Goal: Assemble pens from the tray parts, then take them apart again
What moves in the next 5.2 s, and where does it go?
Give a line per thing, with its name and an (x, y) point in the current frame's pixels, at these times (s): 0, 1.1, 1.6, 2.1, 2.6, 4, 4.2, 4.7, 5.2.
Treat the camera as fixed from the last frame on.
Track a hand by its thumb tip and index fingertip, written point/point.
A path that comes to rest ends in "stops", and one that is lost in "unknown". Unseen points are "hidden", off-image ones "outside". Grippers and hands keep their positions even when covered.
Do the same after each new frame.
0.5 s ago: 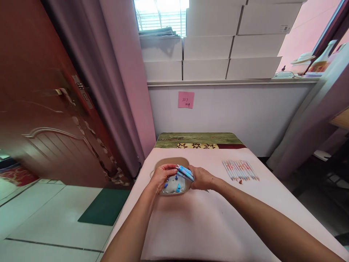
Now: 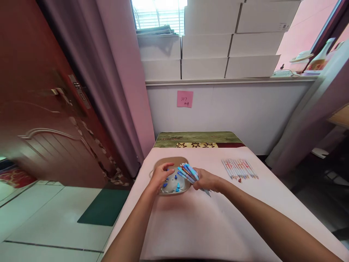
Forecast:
beige plastic tray: (172, 175) (172, 175) (172, 175) (165, 168) (165, 162) (171, 155) (167, 161) stops
bunch of blue and peach pens: (192, 177) (230, 187) (231, 182) (226, 188) (227, 188) (206, 171) stops
right hand: (197, 188)/(191, 178) (242, 176)/(241, 178) (191, 160)/(190, 155) (229, 190)/(228, 192) (232, 204)/(234, 186) (210, 181)/(209, 162) (211, 177)/(211, 166) (209, 176)/(209, 178) (213, 179)/(212, 182)

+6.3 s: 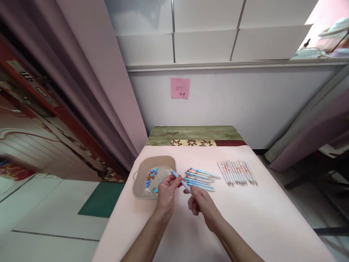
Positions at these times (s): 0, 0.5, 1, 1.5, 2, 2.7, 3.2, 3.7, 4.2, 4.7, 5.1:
periwinkle blue pen: (183, 183) (182, 185) (193, 196) (194, 208) (199, 213) (223, 201) (213, 204) (198, 192) (177, 183) (193, 194) (194, 205)
periwinkle pen grip section: hidden hidden (169, 173) (174, 177) (160, 174) (158, 174) (193, 209) (178, 204) (157, 180) (168, 188) (186, 196)
left hand: (182, 177)/(181, 177) (180, 179)/(180, 179) (178, 176)/(176, 175) (179, 181)/(179, 179) (163, 176)/(163, 174) (164, 178)/(165, 176) (192, 212)/(196, 212) (177, 203)/(181, 201) (166, 177)/(167, 175) (177, 185)/(174, 189) (188, 199)/(187, 197)
right hand: (190, 187)/(186, 194) (186, 189)/(186, 196) (191, 193)/(190, 198) (188, 198)/(187, 196) (193, 202)/(193, 197) (219, 189)/(218, 184) (209, 209)/(209, 210) (191, 191)/(194, 200) (174, 186)/(173, 189) (190, 195)/(188, 198) (201, 192)/(199, 190)

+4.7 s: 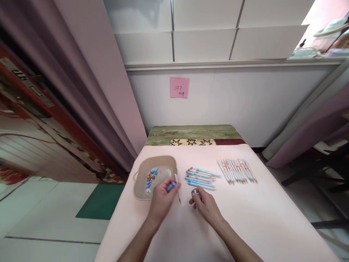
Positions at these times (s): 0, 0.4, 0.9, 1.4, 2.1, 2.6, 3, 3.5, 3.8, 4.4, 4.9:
periwinkle blue pen: (196, 193) (197, 204) stops
light blue pen: hidden (200, 184) (200, 186) (184, 188) (169, 183) (179, 186) (177, 183) (200, 189) (203, 201) stops
periwinkle blue pen: hidden hidden hidden hidden hidden hidden hidden hidden (199, 183) (194, 181) (168, 183)
periwinkle pen grip section: (171, 187) (188, 196) (193, 202) stops
light blue pen grip section: hidden hidden hidden hidden hidden (152, 171) (154, 175) (179, 194) (186, 201) (190, 206) (190, 206)
left hand: (180, 185)/(177, 188) (190, 198)/(190, 196) (188, 194)/(188, 195) (184, 182)/(185, 178) (167, 175)/(166, 175) (161, 173)/(160, 172) (158, 178)/(157, 174) (178, 198)/(177, 191) (191, 205)/(188, 199) (182, 185)/(180, 178) (168, 177)/(168, 178)
right hand: (193, 194)/(191, 197) (203, 191)/(201, 189) (209, 187)/(209, 189) (189, 194)/(187, 197) (173, 185)/(175, 191) (177, 187)/(178, 188) (176, 184)/(174, 182) (203, 192)/(204, 194) (208, 191)/(205, 191) (198, 186)/(198, 187) (171, 189)/(175, 191)

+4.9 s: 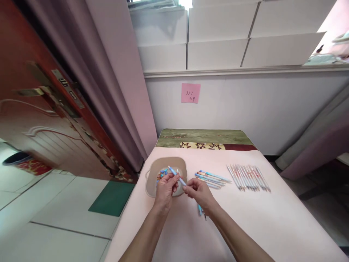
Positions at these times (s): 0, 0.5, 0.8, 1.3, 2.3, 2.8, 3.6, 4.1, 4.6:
periwinkle blue pen: (181, 180) (181, 179) (180, 178) (189, 181) (234, 206) stops
light blue pen: hidden hidden hidden hidden (208, 184) (211, 183) (176, 179) (175, 181) (175, 178)
periwinkle pen grip section: hidden hidden hidden (167, 172) (194, 204) (194, 208) stops
left hand: (180, 175)/(180, 176) (179, 174)/(179, 175) (178, 174)/(178, 175) (171, 174)/(169, 173) (199, 209)/(198, 197) (196, 194)/(196, 191) (175, 175)/(174, 173) (172, 175)/(173, 171) (173, 171)/(172, 169)
right hand: (183, 186)/(186, 190) (182, 184)/(185, 186) (184, 182)/(185, 188) (189, 183)/(190, 183) (216, 191)/(218, 195) (218, 186)/(218, 188) (179, 181)/(178, 189) (177, 182)/(174, 193) (178, 179)/(178, 188)

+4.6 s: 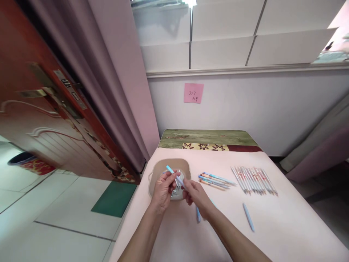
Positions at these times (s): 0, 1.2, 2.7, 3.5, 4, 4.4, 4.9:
light blue pen: (179, 180) (189, 182) (227, 201) stops
peach pen: hidden hidden (215, 183) (197, 186) (185, 183) (178, 179) (191, 184)
light blue pen grip section: hidden (162, 171) (200, 210) (204, 225) stops
left hand: (177, 174)/(177, 172) (169, 173)/(166, 173) (199, 213)/(200, 206) (196, 183)/(194, 176) (183, 177)/(182, 175) (177, 173)/(177, 172) (171, 170)/(171, 171)
right hand: (182, 182)/(182, 191) (185, 183)/(186, 182) (227, 195)/(224, 195) (204, 191)/(202, 190) (187, 191)/(190, 191) (183, 181)/(184, 186) (187, 184)/(191, 185)

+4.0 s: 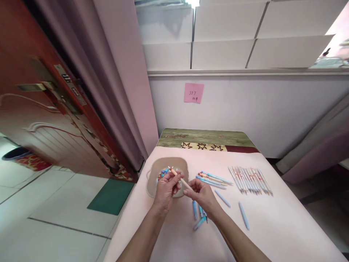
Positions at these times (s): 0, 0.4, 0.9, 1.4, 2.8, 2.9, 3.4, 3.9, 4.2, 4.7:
peach pen: (183, 181) (176, 176) (188, 182) (191, 180) hidden hidden (221, 202) stops
light blue pen: hidden hidden hidden hidden (210, 184) (211, 184) (186, 185) (183, 181) (182, 180) (190, 184)
left hand: (181, 175)/(180, 173) (175, 171)/(175, 170) (169, 167)/(169, 169) (166, 176)/(165, 171) (178, 181)/(179, 178) (183, 183)/(183, 179) (187, 180)/(185, 178) (182, 176)/(181, 174) (181, 176)/(180, 174) (171, 176)/(170, 175)
right hand: (185, 189)/(187, 189) (181, 179)/(181, 183) (184, 182)/(188, 183) (189, 180)/(187, 179) (221, 187)/(221, 189) (220, 188)/(219, 190) (192, 191)/(188, 199) (187, 187)/(189, 189) (186, 186)/(188, 188) (189, 185)/(191, 184)

